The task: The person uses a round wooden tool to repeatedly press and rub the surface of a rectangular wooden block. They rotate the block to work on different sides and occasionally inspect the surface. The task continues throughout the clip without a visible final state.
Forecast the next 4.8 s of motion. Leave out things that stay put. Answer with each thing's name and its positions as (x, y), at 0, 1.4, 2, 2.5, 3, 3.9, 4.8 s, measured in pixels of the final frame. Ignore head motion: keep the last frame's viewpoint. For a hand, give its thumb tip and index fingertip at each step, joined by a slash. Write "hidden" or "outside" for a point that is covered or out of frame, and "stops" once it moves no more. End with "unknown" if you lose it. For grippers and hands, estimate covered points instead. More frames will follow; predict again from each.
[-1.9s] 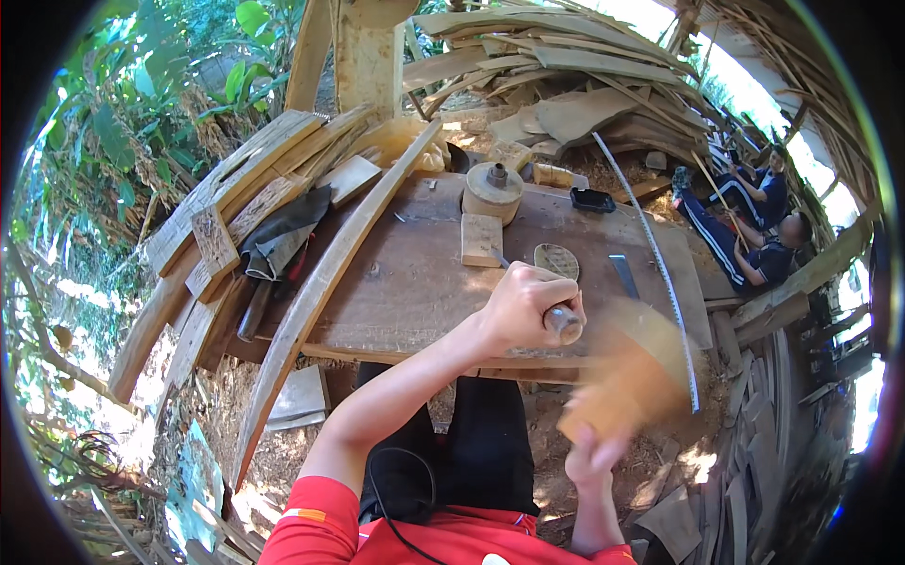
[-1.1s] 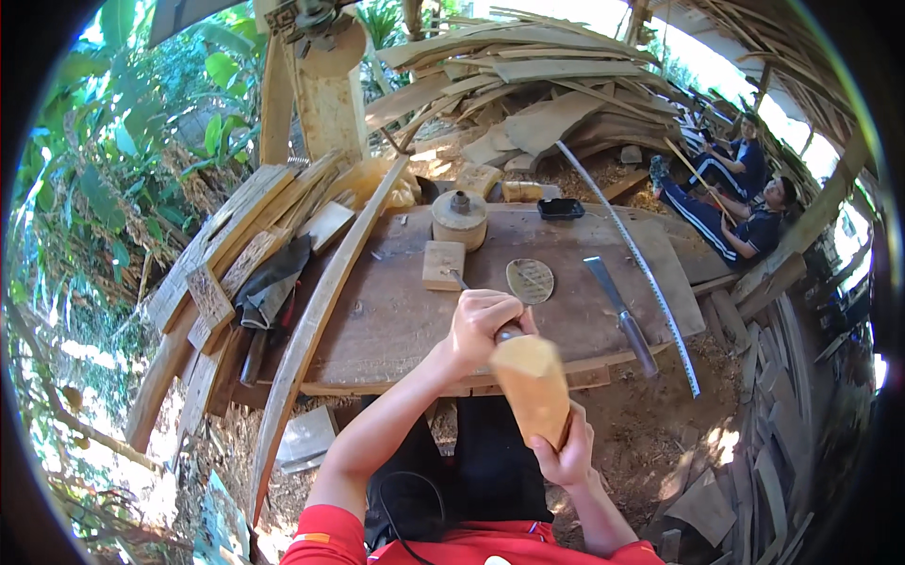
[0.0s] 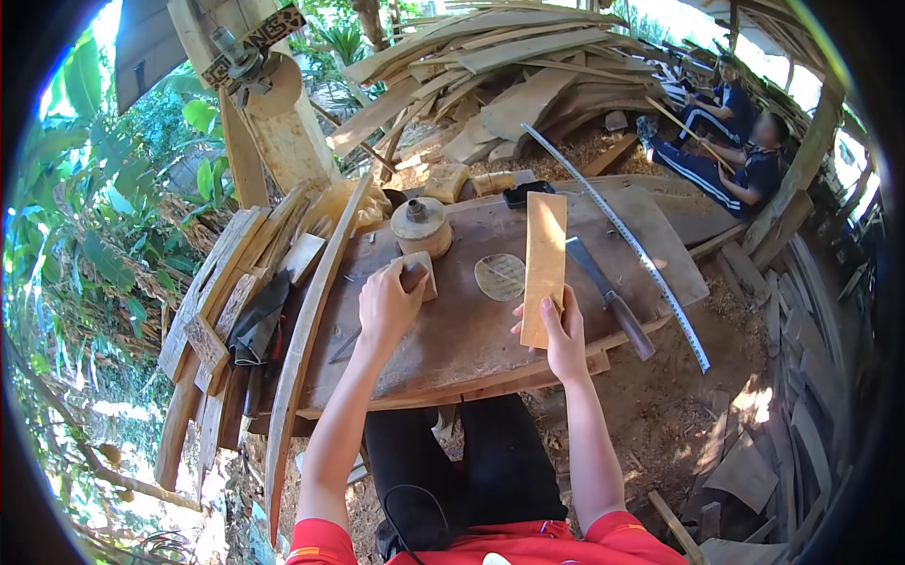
narrow chisel with round wooden handle: (353, 336) (354, 343) (403, 261) (373, 276) (334, 307) stops
small rectangular wooden block: (416, 275) (422, 277) (428, 278) (419, 277) (432, 287) (425, 318) (425, 318)
round sanding disc: (499, 277) (499, 277) (499, 277) (499, 277) (499, 277) (442, 301) (429, 315)
left hand: (426, 277)/(409, 270) (422, 294)/(418, 267) (423, 272)/(416, 260) (384, 273)/(371, 263) (443, 313)/(397, 260) (441, 340)/(373, 286) (442, 340)/(372, 287)
right hand: (546, 296)/(540, 284) (539, 301)/(535, 288) (538, 300)/(535, 286) (532, 292)/(536, 282) (573, 276)/(592, 260) (431, 329)/(425, 310) (436, 336)/(424, 320)

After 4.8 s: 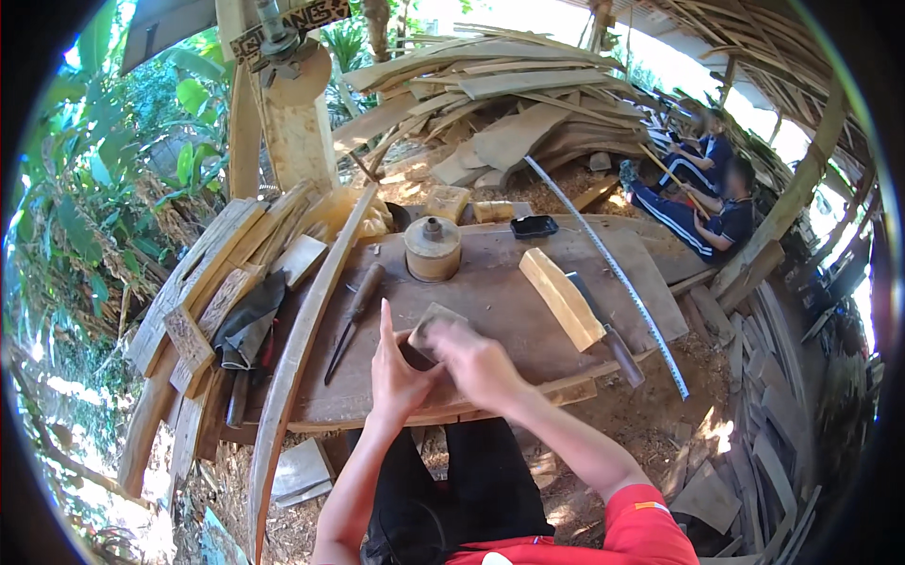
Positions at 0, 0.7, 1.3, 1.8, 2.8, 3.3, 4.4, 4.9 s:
small rectangular wooden block: (427, 336) (423, 342) (423, 343) (428, 349) (436, 346) (442, 348) (428, 350) (407, 355)
round sanding disc: (444, 333) (450, 325) (449, 311) (459, 316) (470, 308) (470, 308) (455, 317) (449, 345)
left hand: (446, 360)/(382, 299) (447, 360)/(398, 305) (439, 355)/(425, 329) (438, 359)/(431, 340) (442, 357)/(433, 340) (447, 368)/(430, 344) (437, 367)/(414, 319) (436, 367)/(375, 303)
right hand: (444, 355)/(433, 339) (445, 342)/(440, 324) (438, 332)/(432, 314) (440, 348)/(437, 322) (449, 341)/(448, 319) (455, 341)/(452, 320) (443, 338)/(438, 316) (447, 366)/(439, 341)

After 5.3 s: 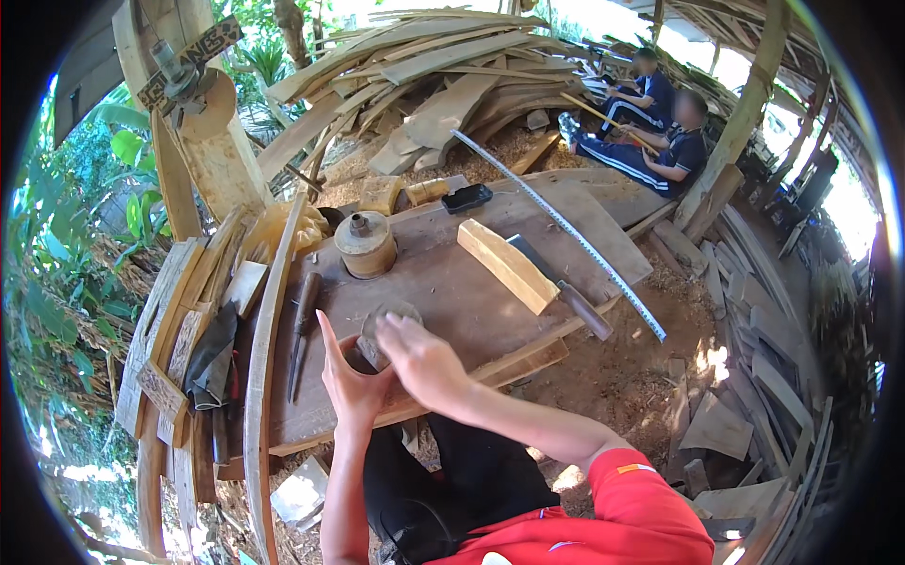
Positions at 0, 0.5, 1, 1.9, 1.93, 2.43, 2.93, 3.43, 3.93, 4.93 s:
small rectangular wooden block: (365, 353) (383, 344) (393, 340) (388, 340) (388, 339) (392, 330) (376, 355) (376, 353) (366, 346) (387, 347)
round sanding disc: (390, 329) (386, 350) (380, 357) (401, 294) (402, 292) (371, 352) (381, 336) (385, 325) (370, 319) (405, 311)
left hand: (392, 357)/(315, 312) (393, 358)/(318, 316) (392, 358)/(322, 316) (396, 359)/(374, 337) (396, 359)/(375, 337) (390, 363)/(380, 343) (390, 360)/(380, 338) (397, 361)/(378, 335) (382, 354)/(350, 326) (402, 360)/(319, 316)
right hand: (393, 360)/(382, 337) (396, 360)/(383, 341) (394, 366)/(382, 345) (393, 314)/(383, 292) (393, 311)/(381, 288) (394, 365)/(373, 342) (392, 354)/(376, 333) (388, 342)/(378, 320) (374, 340)/(361, 321) (406, 351)/(393, 329)

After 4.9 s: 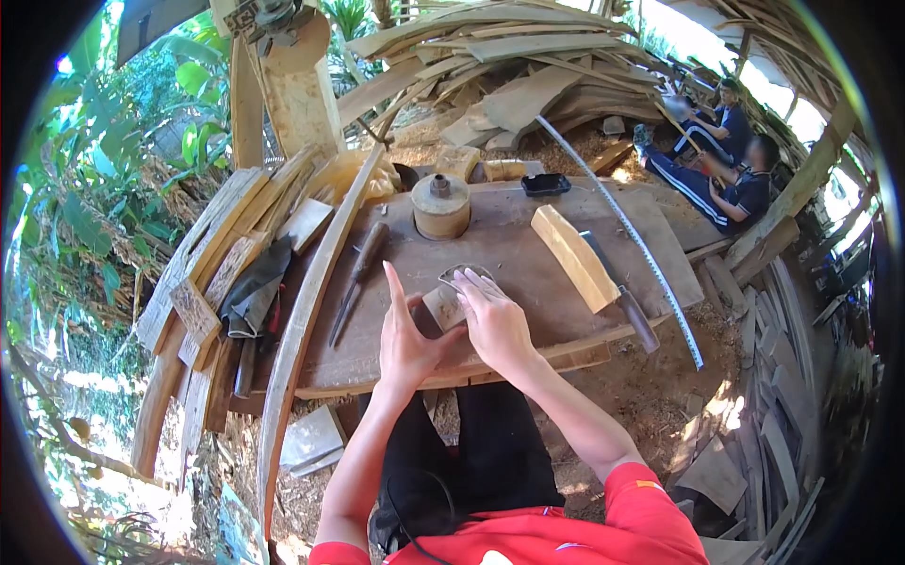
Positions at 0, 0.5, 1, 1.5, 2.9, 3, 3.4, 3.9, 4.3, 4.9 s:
small rectangular wooden block: (438, 311) (443, 303) (443, 296) (434, 313) (484, 357) (465, 332) (490, 360) (480, 368) (449, 342) (472, 319)
round sanding disc: (465, 278) (465, 303) (473, 289) (488, 303) (493, 304) (487, 316) (497, 305) (490, 315) (480, 334) (481, 358)
left hand: (449, 327)/(377, 266) (453, 330)/(377, 267) (443, 321)/(369, 261) (459, 325)/(429, 288) (474, 361)/(468, 297) (468, 351)/(456, 285) (479, 363)/(470, 304) (477, 373)/(466, 309) (466, 359)/(435, 297) (482, 341)/(404, 279)
right hand: (458, 318)/(449, 294) (455, 330)/(447, 311) (478, 304)/(472, 287) (499, 323)/(490, 299) (492, 334)/(487, 307) (494, 341)/(490, 310) (499, 338)/(496, 307) (494, 347)/(488, 313) (491, 351)/(485, 319) (492, 339)/(471, 335)

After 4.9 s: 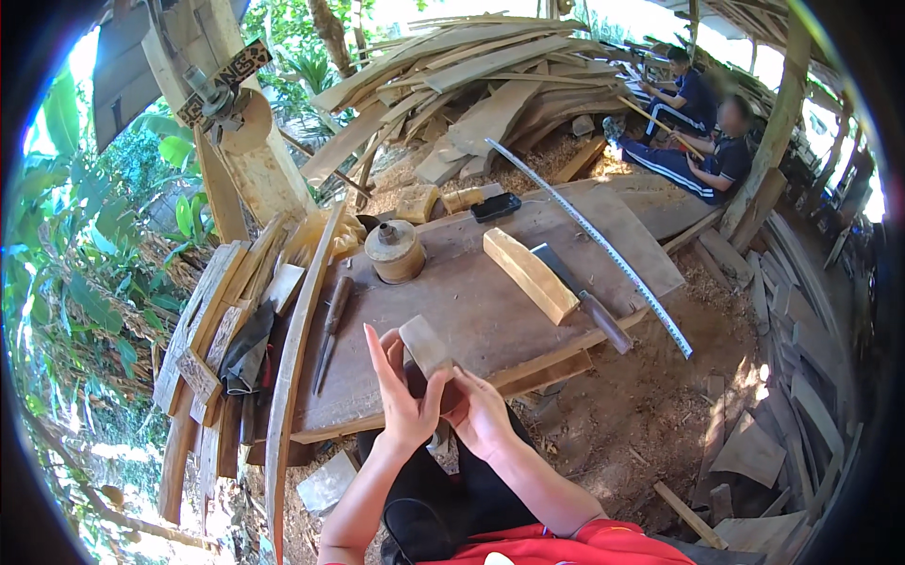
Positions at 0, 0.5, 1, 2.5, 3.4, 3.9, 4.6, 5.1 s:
small rectangular wooden block: (426, 353) (419, 381) (403, 369) (417, 339) (416, 353) (425, 360) (425, 353) (427, 349)
round sanding disc: (452, 387) (442, 351) (440, 357) (435, 332) (414, 329) (421, 337) (412, 328) (385, 347)
left hand: (441, 371)/(358, 326) (440, 399)/(406, 357) (436, 393)/(400, 350) (422, 359)/(396, 335) (424, 367)/(415, 333) (440, 378)/(409, 325) (441, 367)/(371, 314) (443, 367)/(370, 314)
right hand: (460, 367)/(440, 366) (453, 363)/(442, 348) (453, 363)/(442, 352) (435, 362)/(427, 334) (438, 354)/(428, 326) (449, 361)/(443, 335) (441, 354)/(433, 335) (435, 359)/(426, 342)

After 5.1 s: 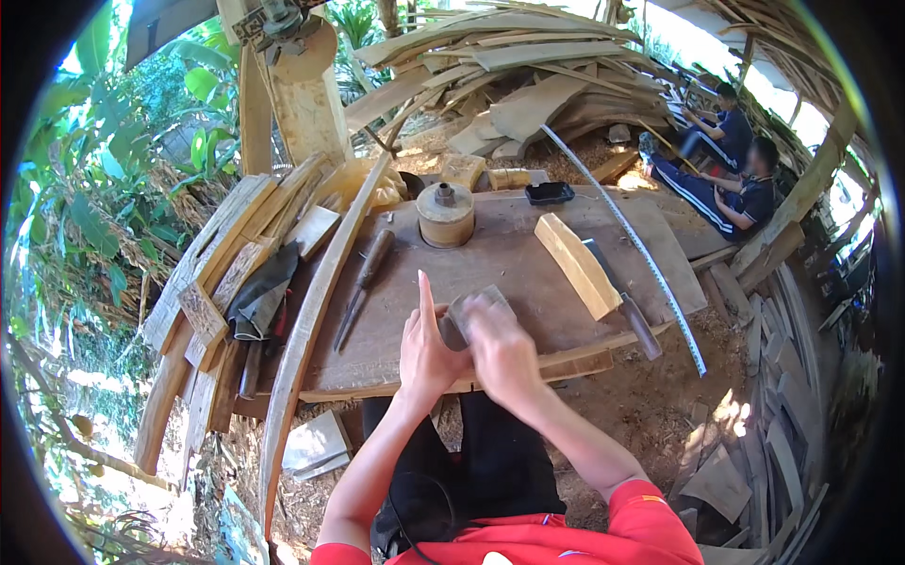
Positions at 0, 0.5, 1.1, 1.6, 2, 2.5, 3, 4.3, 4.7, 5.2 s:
long light wooden mallet block: (577, 266) (569, 250) (577, 249) (581, 250) (577, 249) (516, 270) (571, 255) (532, 275) (522, 289) (525, 285)
narrow chisel with round wooden handle: (362, 285) (362, 285) (324, 258) (314, 237) (314, 243) (314, 250) (315, 258) stops
small rectangular wooden block: (467, 321) (474, 304) stops
round sanding disc: (478, 311) (553, 285) stops
left hand: (476, 342)/(414, 273) (464, 321)/(415, 274) (343, 244)/(326, 253) (349, 245)/(333, 249) (354, 255)/(350, 254) (351, 261)/(352, 253) (458, 291)/(462, 283) (473, 292)/(448, 242) (473, 295)/(442, 240) (473, 293)/(439, 237)
right hand: (475, 332)/(468, 313) (573, 275)/(608, 245) (567, 274)/(573, 269) (570, 275)/(578, 268) (567, 278)/(575, 271) (533, 290)/(523, 284) (575, 276)/(558, 272) (541, 325)/(567, 283) (542, 331)/(568, 286) (547, 332)/(573, 289)

